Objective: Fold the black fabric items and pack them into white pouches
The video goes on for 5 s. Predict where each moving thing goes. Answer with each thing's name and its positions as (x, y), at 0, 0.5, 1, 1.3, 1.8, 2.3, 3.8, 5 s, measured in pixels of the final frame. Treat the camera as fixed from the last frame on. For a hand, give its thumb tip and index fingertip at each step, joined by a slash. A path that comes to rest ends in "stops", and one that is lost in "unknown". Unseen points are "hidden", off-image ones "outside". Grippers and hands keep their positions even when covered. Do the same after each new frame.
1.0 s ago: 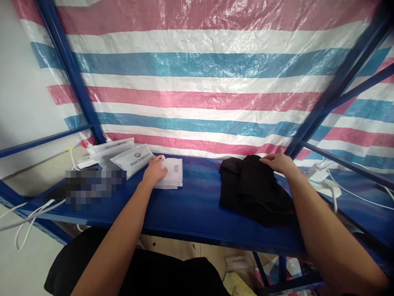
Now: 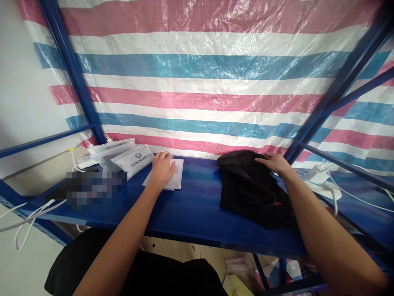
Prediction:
black fabric item with orange logo: (251, 183) (267, 170) (259, 186) (256, 189) (246, 186) stops
left hand: (175, 162)/(175, 158) (232, 162)/(229, 159) (227, 163)/(224, 162) (226, 174)/(218, 167) (234, 193)/(230, 187) (168, 166)/(168, 163) (173, 174)/(174, 167) (175, 171)/(174, 166)
right hand: (254, 159)/(257, 160) (284, 132)/(287, 131) unknown

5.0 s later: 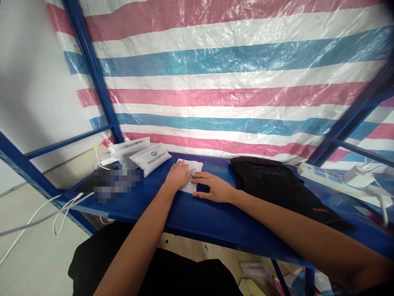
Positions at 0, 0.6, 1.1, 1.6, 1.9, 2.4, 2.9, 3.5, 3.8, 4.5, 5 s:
flat white pouch with label: (187, 175) (170, 171) stops
white ROCKBROS pouch: (151, 158) (154, 157) (181, 151) (201, 163) (200, 166) (202, 169) (202, 169) (199, 166) (201, 166) (205, 160) (202, 165)
left hand: (190, 169)/(188, 165) (158, 162)/(158, 152) (183, 158)/(186, 148) (201, 171)/(205, 157) (193, 161)/(196, 156) (199, 166)/(201, 161) (202, 167)/(205, 164) (183, 155)/(186, 154) (190, 158)/(192, 156) (198, 161)/(195, 146) (192, 158)/(193, 166)
right hand: (194, 198)/(190, 182) (194, 198)/(191, 188) (200, 175)/(199, 163) unknown

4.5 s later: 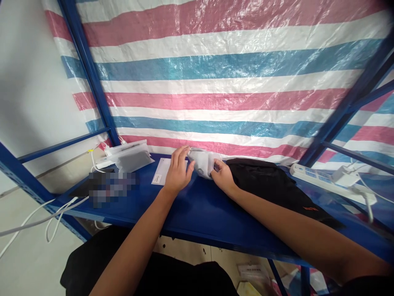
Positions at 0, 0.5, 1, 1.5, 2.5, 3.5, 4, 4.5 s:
white ROCKBROS pouch: (201, 162) (198, 167) (192, 162) (173, 162) (163, 170) stops
black fabric item: hidden hidden (210, 158) (210, 162) (204, 166) (223, 165) (267, 181) (265, 182)
left hand: (194, 163)/(191, 149) (189, 160)/(190, 168) (180, 155)/(182, 160) (164, 152)/(164, 162) (189, 163)/(183, 152) (200, 166)/(192, 150) (297, 222)/(291, 205) (251, 198)/(245, 193)
right hand: (206, 167)/(205, 163) (201, 169)/(198, 169) (206, 165)/(206, 167) (219, 162)/(217, 163) (216, 159)/(211, 163) (242, 144)/(244, 138) (261, 132)/(262, 142) unknown

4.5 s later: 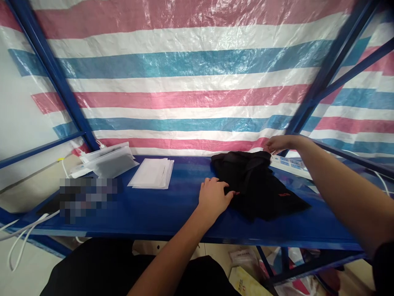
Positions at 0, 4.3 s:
left hand: (233, 191)/(228, 187) (114, 206)/(123, 200)

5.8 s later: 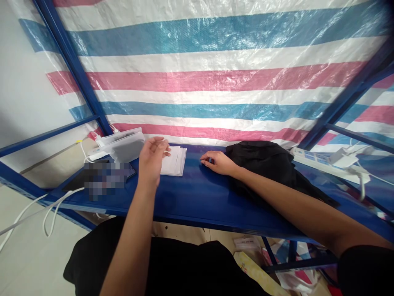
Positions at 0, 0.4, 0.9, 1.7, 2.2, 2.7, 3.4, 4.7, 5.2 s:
translucent white pouch: (128, 149) (132, 151) (133, 153) (187, 146) (206, 142) (196, 153) (198, 149) (205, 148) (198, 144)
folded black fabric item: hidden hidden hidden hidden hidden hidden (194, 144) (206, 149) (210, 144)
left hand: (167, 140)/(162, 139) (140, 149)/(128, 135) (142, 151)/(136, 143) (201, 161)/(205, 161) (188, 151)/(192, 140) (201, 162)/(202, 159) (177, 146)/(177, 146) (194, 151)/(186, 162) (186, 145)/(183, 153)
right hand: (203, 162)/(201, 162) (203, 162)/(200, 161) (202, 162)/(201, 161) (206, 151)/(205, 146) (216, 143)/(216, 145) (203, 160)/(203, 161) (216, 145)/(217, 146) (203, 157)/(203, 155) (210, 149)/(208, 147)

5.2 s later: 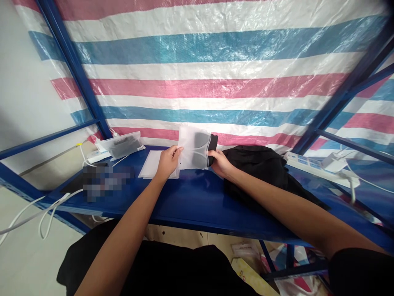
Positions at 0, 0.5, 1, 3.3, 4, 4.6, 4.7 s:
translucent white pouch: (194, 148) (186, 148) (159, 156) (157, 165) stops
left hand: (182, 149)/(179, 157) (176, 147)/(175, 151) (155, 150)/(150, 145) unknown
right hand: (205, 154)/(204, 151) (206, 155)/(205, 152) (212, 149)/(211, 149) (214, 146)/(207, 149) (209, 147)/(205, 151) stops

